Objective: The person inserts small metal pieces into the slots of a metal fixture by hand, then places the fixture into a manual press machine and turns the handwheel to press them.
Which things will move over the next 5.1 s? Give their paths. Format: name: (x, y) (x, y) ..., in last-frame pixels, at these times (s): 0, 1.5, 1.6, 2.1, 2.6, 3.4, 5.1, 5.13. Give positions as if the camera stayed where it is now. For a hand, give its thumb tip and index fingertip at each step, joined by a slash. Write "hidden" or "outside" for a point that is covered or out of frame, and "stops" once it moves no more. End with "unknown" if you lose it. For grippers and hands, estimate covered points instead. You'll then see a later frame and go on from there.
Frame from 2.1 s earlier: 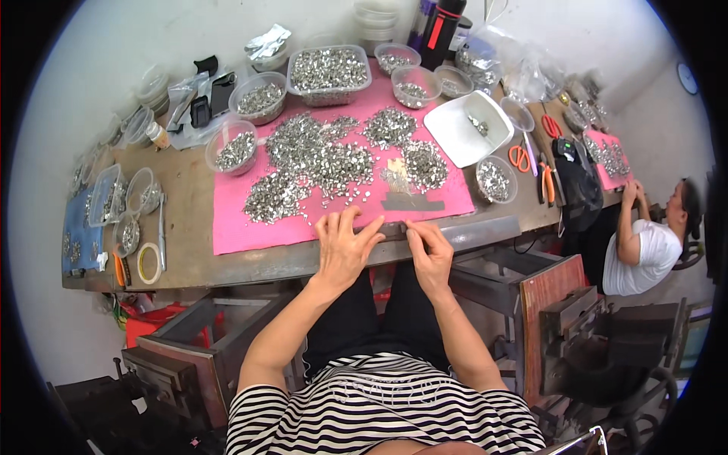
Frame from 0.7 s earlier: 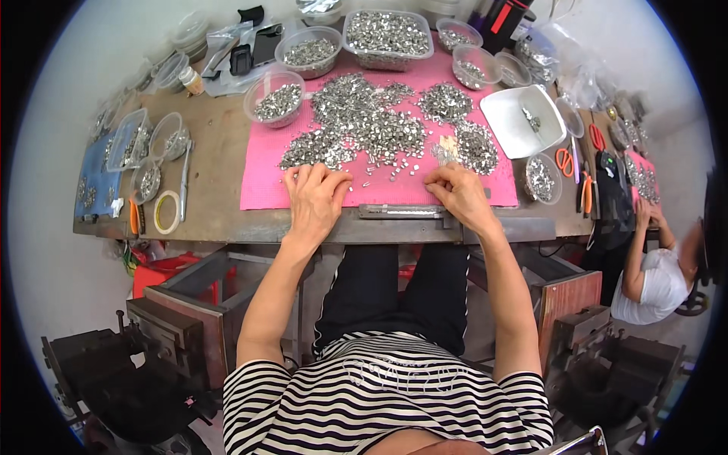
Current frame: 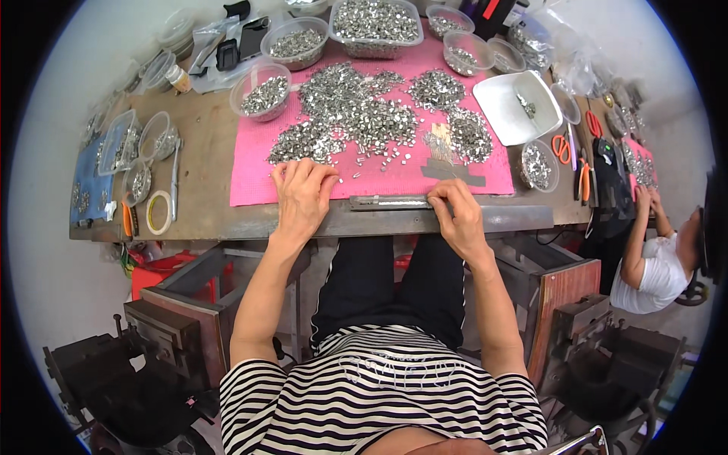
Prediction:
left hand: (334, 178)/(332, 172) (339, 191)/(336, 181) (343, 190)/(340, 179) (341, 168)/(342, 162) (363, 168)/(361, 163) (343, 155)/(341, 151) (361, 156)/(358, 150) (362, 155)/(358, 150)
right hand: (433, 199)/(436, 195) (427, 184)/(425, 180) (399, 179)/(396, 174) (366, 172)/(371, 168) (401, 199)/(404, 194) (395, 203)/(395, 197) (395, 173)/(397, 170) (394, 174)/(396, 171)

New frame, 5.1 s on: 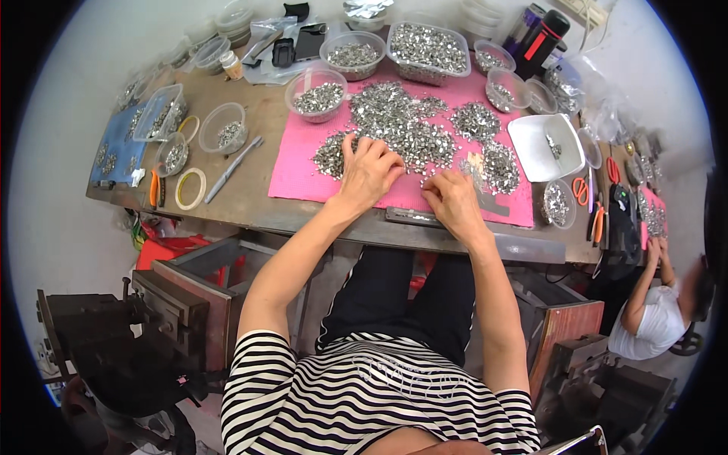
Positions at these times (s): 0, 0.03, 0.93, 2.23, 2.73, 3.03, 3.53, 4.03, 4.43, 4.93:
left hand: (400, 171)/(398, 165) (401, 170)/(398, 165) (425, 213)/(421, 208) (420, 226)/(423, 204) (383, 133)/(379, 123) (388, 136)/(386, 133) (397, 180)/(399, 173) (397, 184)/(393, 180) (379, 186)/(377, 184) (376, 192)/(376, 188)
right hand: (429, 192)/(431, 189) (428, 192)/(430, 190) (434, 219)/(440, 214) (436, 214)/(436, 209) (407, 164)/(409, 161) (435, 176)/(439, 176) (448, 199)/(450, 192) (439, 216)/(441, 212) (437, 218)/(439, 213) (412, 183)/(416, 179)

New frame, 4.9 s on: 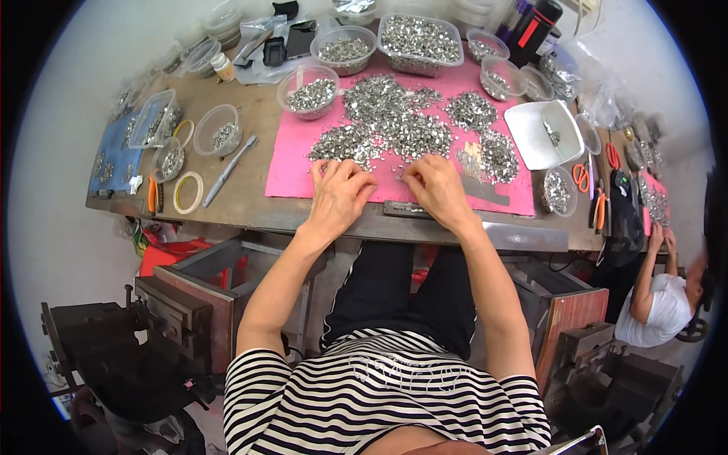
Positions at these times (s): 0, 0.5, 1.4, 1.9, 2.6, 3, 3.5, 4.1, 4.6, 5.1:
left hand: (371, 187)/(371, 183) (374, 185)/(371, 182) (429, 210)/(429, 205) (429, 215)/(431, 207) (416, 217)/(422, 201) (415, 216)/(420, 195) (397, 198)/(398, 167) (420, 102)/(419, 99) (430, 190)/(430, 185) (424, 193)/(426, 189)
right hand: (408, 176)/(411, 171) (415, 180)/(420, 178) (443, 188)/(449, 186) (445, 186)/(442, 180) (437, 189)/(440, 184) (443, 210)/(445, 205) (447, 209)/(446, 195) (432, 108)/(432, 105) (454, 185)/(456, 183) (450, 191)/(452, 188)

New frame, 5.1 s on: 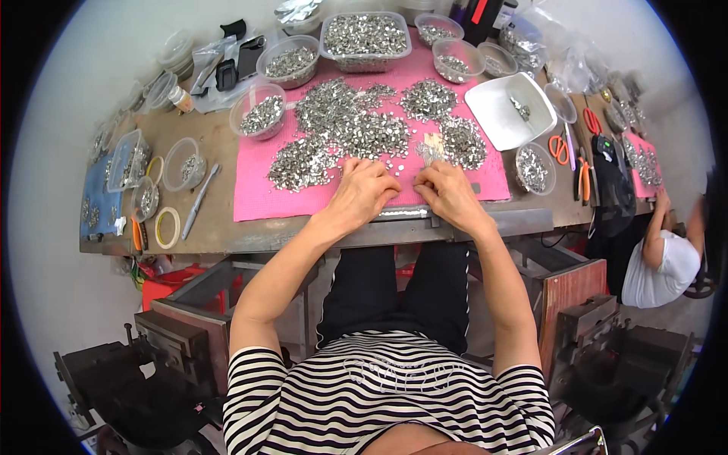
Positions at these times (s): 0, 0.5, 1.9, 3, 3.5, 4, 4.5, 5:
slotted metal fixture bar: (397, 214) (397, 214) (412, 213) stops
left hand: (392, 193)/(393, 189) (390, 196)/(391, 191) (404, 213)/(405, 207) (409, 217)/(406, 206) (401, 219)/(402, 199) (402, 219)/(403, 198) (444, 181)/(447, 175) (435, 176)/(437, 168)
right hand: (419, 187)/(420, 183) (421, 188)/(423, 185) (423, 165)/(424, 160) (413, 182)/(421, 180) (425, 196)/(428, 191) (425, 211)/(426, 206) (453, 212)/(451, 201) (457, 190)/(454, 176)

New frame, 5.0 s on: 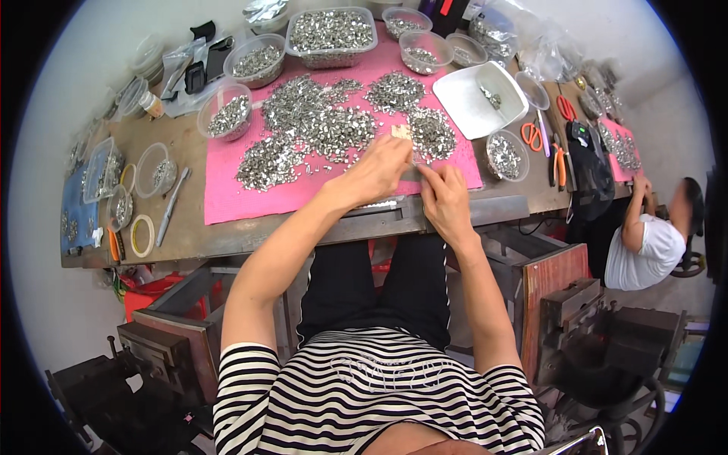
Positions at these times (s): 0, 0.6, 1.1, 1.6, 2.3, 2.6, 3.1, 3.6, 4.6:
left hand: (404, 169)/(405, 160) (368, 195)/(365, 189) (373, 200)/(371, 197) (377, 201)/(375, 197) (380, 201)/(380, 192) (399, 169)/(398, 164) stops
right hand: (427, 182)/(423, 167) (426, 172)/(415, 166) (419, 169)/(409, 165) (421, 167)/(416, 163) (412, 171)/(413, 165) (420, 175)/(422, 169) (426, 179)/(427, 174) (424, 175)/(424, 170) (420, 174)/(422, 169)

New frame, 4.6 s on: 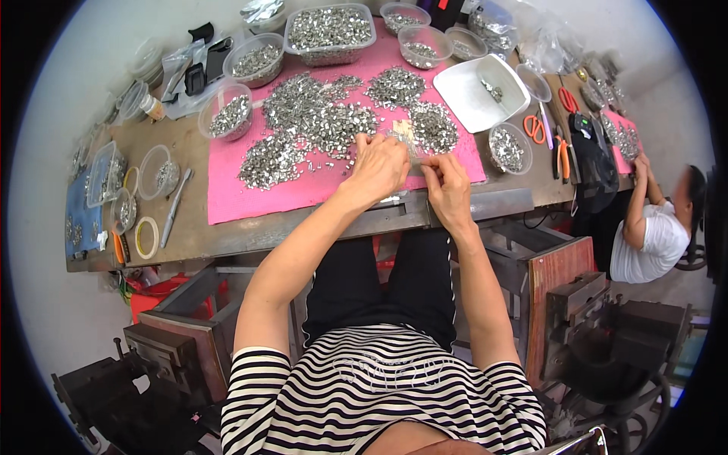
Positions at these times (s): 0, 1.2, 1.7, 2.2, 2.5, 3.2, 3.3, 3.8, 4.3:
slotted metal fixture bar: (381, 201) (381, 201) (380, 201) (389, 201) (390, 202) (368, 198) (379, 201) (566, 298) (567, 301)
left hand: (403, 166)/(401, 160) (372, 182)/(368, 176) (375, 193)/(373, 187) (384, 197)/(381, 192) (385, 200)/(384, 195) (342, 214)/(330, 188) (348, 213)/(343, 193) (561, 269)/(576, 255) (583, 290)/(591, 286)
right hand: (423, 169)/(425, 164) (404, 195)/(405, 192) (397, 196)/(400, 193) (407, 200)/(404, 188) (409, 201)/(406, 194) (405, 215)/(405, 182) (413, 221)/(416, 189) (552, 329)/(571, 326) (558, 325)/(571, 335)

